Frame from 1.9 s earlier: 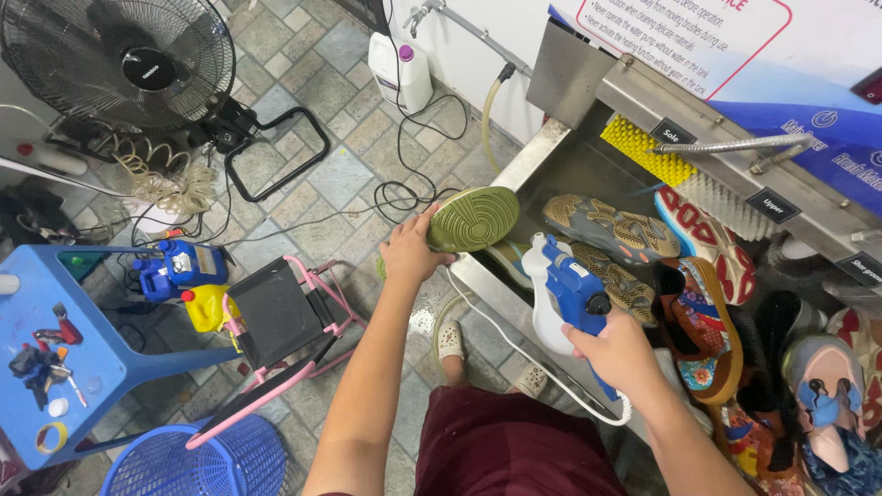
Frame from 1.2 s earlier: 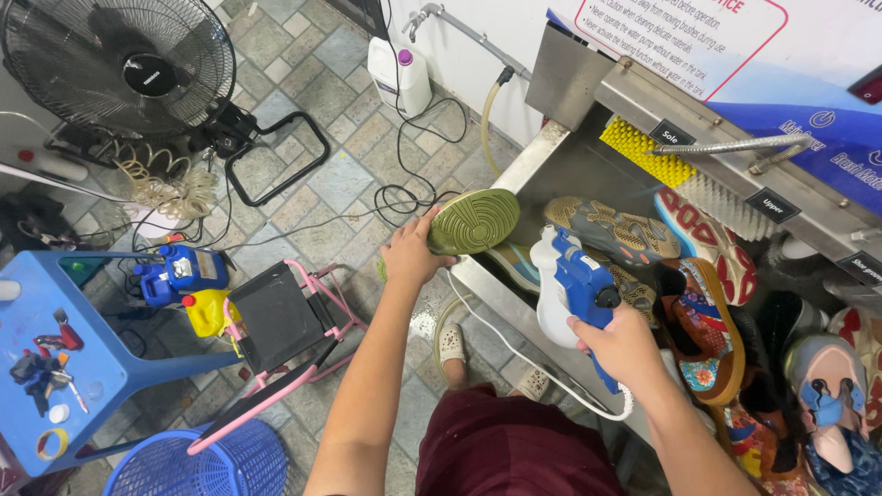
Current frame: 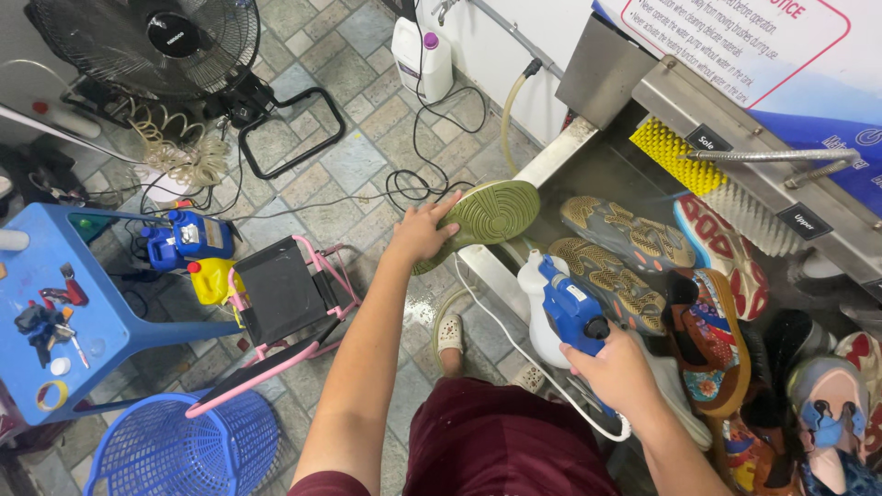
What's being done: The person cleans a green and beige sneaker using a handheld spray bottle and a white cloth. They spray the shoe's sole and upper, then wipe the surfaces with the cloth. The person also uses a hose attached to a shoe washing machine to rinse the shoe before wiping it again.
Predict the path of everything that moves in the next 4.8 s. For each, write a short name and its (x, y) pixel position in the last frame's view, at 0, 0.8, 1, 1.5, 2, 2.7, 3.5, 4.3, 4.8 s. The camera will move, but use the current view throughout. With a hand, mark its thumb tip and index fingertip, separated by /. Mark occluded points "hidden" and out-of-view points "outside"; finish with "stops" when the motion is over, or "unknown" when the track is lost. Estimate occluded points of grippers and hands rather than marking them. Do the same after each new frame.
green and beige sneaker: (477, 220) (474, 224) (476, 220) (479, 215) (459, 200) (475, 263) (482, 243) (479, 230) (482, 230)
blue spray gun with white bottle: (568, 309) (549, 301) (544, 305) (530, 299) (568, 307) (599, 290) (598, 303) (611, 327) (606, 324)
left hand: (459, 230)/(459, 192) (448, 235)/(462, 200) (450, 230)/(464, 195) (451, 212)/(458, 194) (440, 210)/(446, 199) (500, 282)/(462, 280) (483, 290)/(485, 212) (484, 270)/(493, 199) (490, 268)/(496, 199)
right hand: (565, 349)/(571, 337) (548, 342)/(554, 326) (542, 346)/(550, 334) (527, 339)/(536, 328) (556, 343)/(562, 331) (585, 327)/(594, 312) (593, 344)/(601, 326) (609, 367)/(614, 349) (606, 364)/(617, 341)

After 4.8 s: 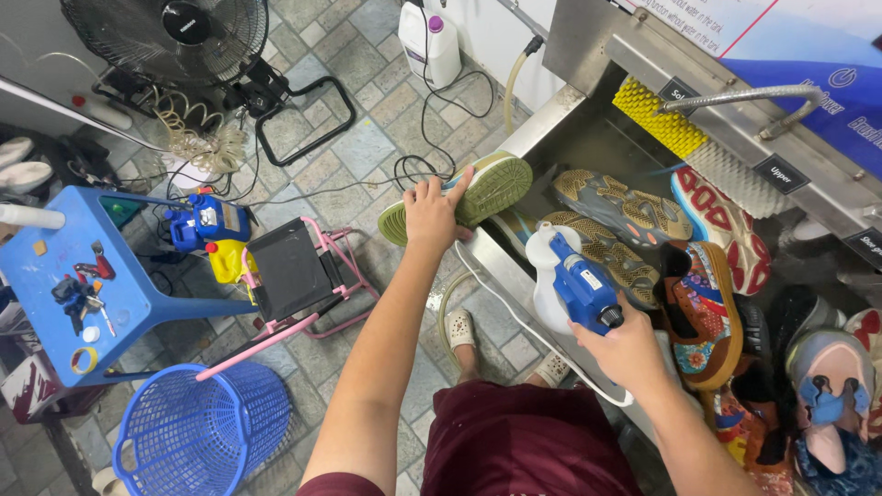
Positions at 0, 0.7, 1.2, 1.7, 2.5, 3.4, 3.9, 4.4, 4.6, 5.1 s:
blue spray gun with white bottle: (576, 287) (561, 284) (559, 280) (556, 279) (560, 285) (558, 291) (554, 291) (551, 286) stops
left hand: (468, 238)/(471, 167) (470, 236)/(473, 169) (470, 234)/(473, 168) (472, 235)/(475, 169) (466, 222)/(457, 181) stops
right hand: (574, 326)/(588, 304) (560, 323)/(570, 301) (558, 318)/(569, 302) (554, 318)/(563, 298) (558, 324)/(571, 301) (559, 332)/(565, 304) (555, 332)/(563, 302) (552, 328)/(560, 300) (552, 328)/(561, 297) (555, 325)/(561, 306)

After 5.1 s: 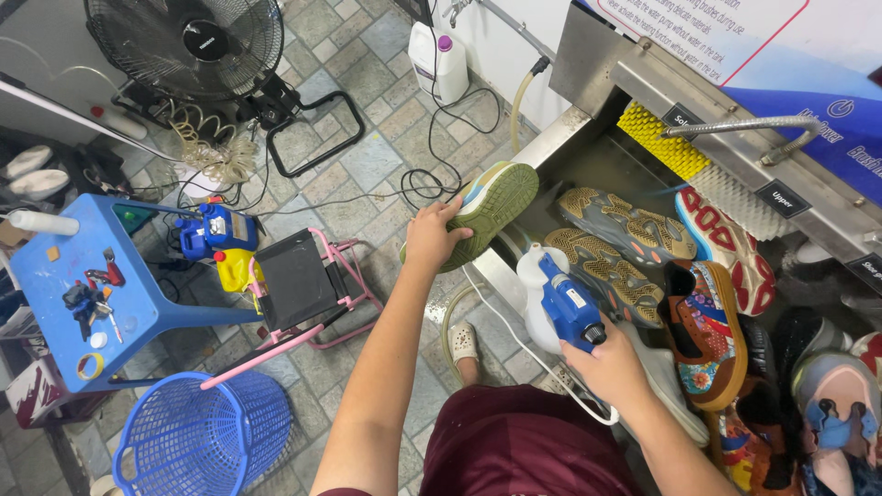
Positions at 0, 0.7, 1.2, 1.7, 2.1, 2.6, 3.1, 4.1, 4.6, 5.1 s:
blue spray gun with white bottle: (564, 302) (569, 289) (560, 293) (559, 292) (551, 302) (548, 307) (559, 306) (558, 305) (542, 302) (543, 301)
right hand: (563, 343)/(569, 324) (573, 331)/(582, 303) (561, 335)/(571, 310) (561, 332)/(569, 312) (559, 348)/(565, 316) (559, 354)/(567, 321) (563, 349)/(572, 324) (557, 349)/(574, 331) (542, 351)/(565, 330) (544, 348)/(569, 320)

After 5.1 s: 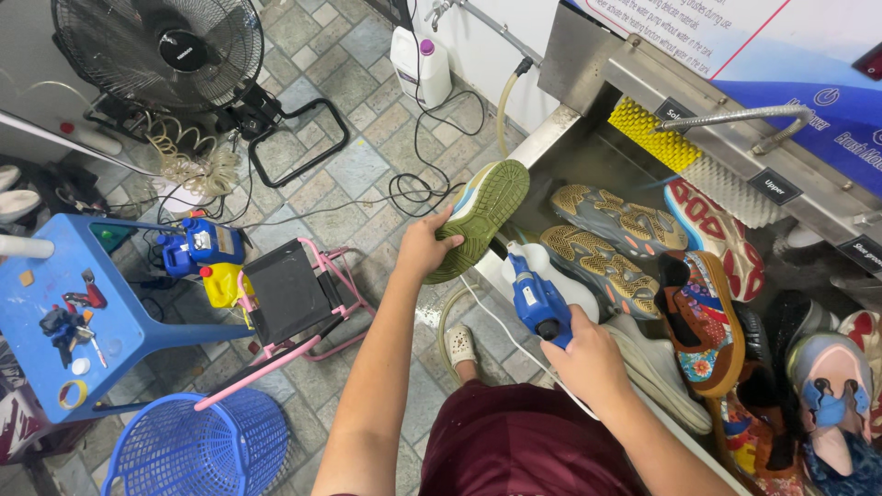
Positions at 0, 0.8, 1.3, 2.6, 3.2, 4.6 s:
blue spray gun with white bottle: (540, 296) (539, 288) (528, 290) (521, 283) (523, 291) (535, 269)
right hand: (544, 342)/(567, 314) (543, 331)/(556, 309) (531, 332)/(547, 310) (522, 326)/(541, 303) (529, 334)/(547, 313) (536, 311)/(550, 290)

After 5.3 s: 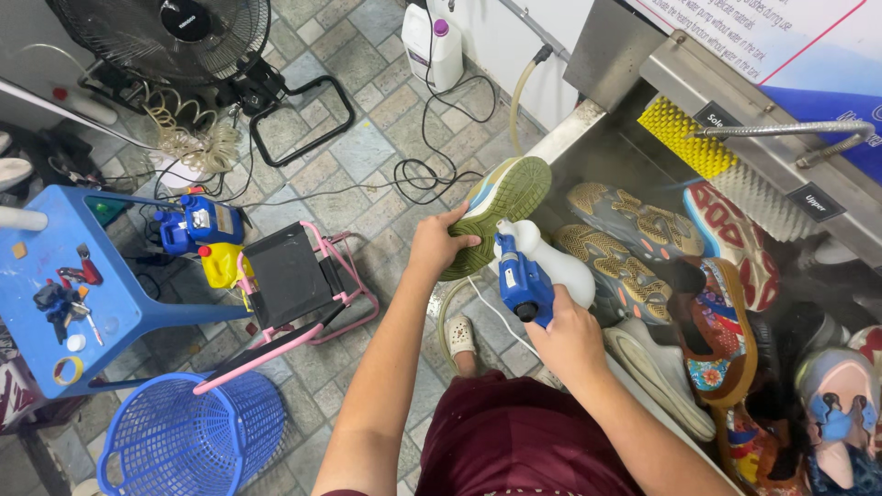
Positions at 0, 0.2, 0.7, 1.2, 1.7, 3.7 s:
blue spray gun with white bottle: (529, 277) (529, 277) (532, 278) (549, 305) (557, 310) outside
left hand: (478, 244)/(466, 203) (478, 245)/(466, 203) (480, 246)/(468, 204) (454, 243)/(454, 215) (470, 255)/(455, 207) (507, 242)/(488, 208)
right hand: (527, 317)/(551, 296) (526, 319)/(552, 294) (529, 320)/(553, 298) (554, 351)/(567, 322) (557, 352)/(577, 317) outside

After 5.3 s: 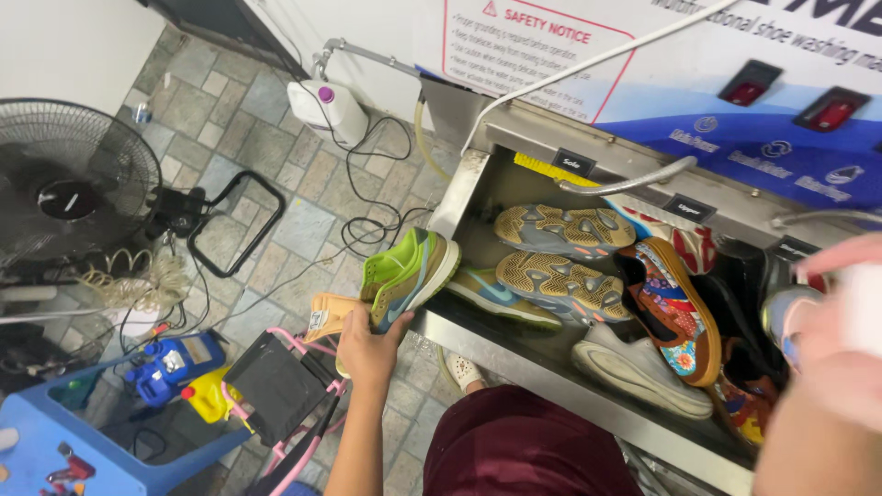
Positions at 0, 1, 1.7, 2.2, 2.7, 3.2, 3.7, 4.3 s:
green and beige sneaker: (397, 289) (371, 289) (402, 291) (409, 295) (412, 292) (414, 289) (411, 289) (414, 279)
white sponge block: (861, 309) hidden (450, 249) (445, 289) (448, 278) (447, 255) (443, 261) (430, 281)
left hand: (411, 315)/(374, 318) (364, 296)/(355, 299) (418, 296)/(397, 308) (425, 297)/(404, 313) (424, 293)/(408, 312) (419, 291)/(407, 308) (418, 291)/(404, 308) (418, 276)/(412, 294)
right hand: (877, 381)/(861, 302) (459, 266)/(468, 236) (448, 269)/(448, 248) (448, 298)/(442, 279) (442, 293)/(438, 278) (443, 270)/(440, 255) (446, 279)/(435, 266) (431, 291)/(424, 273)

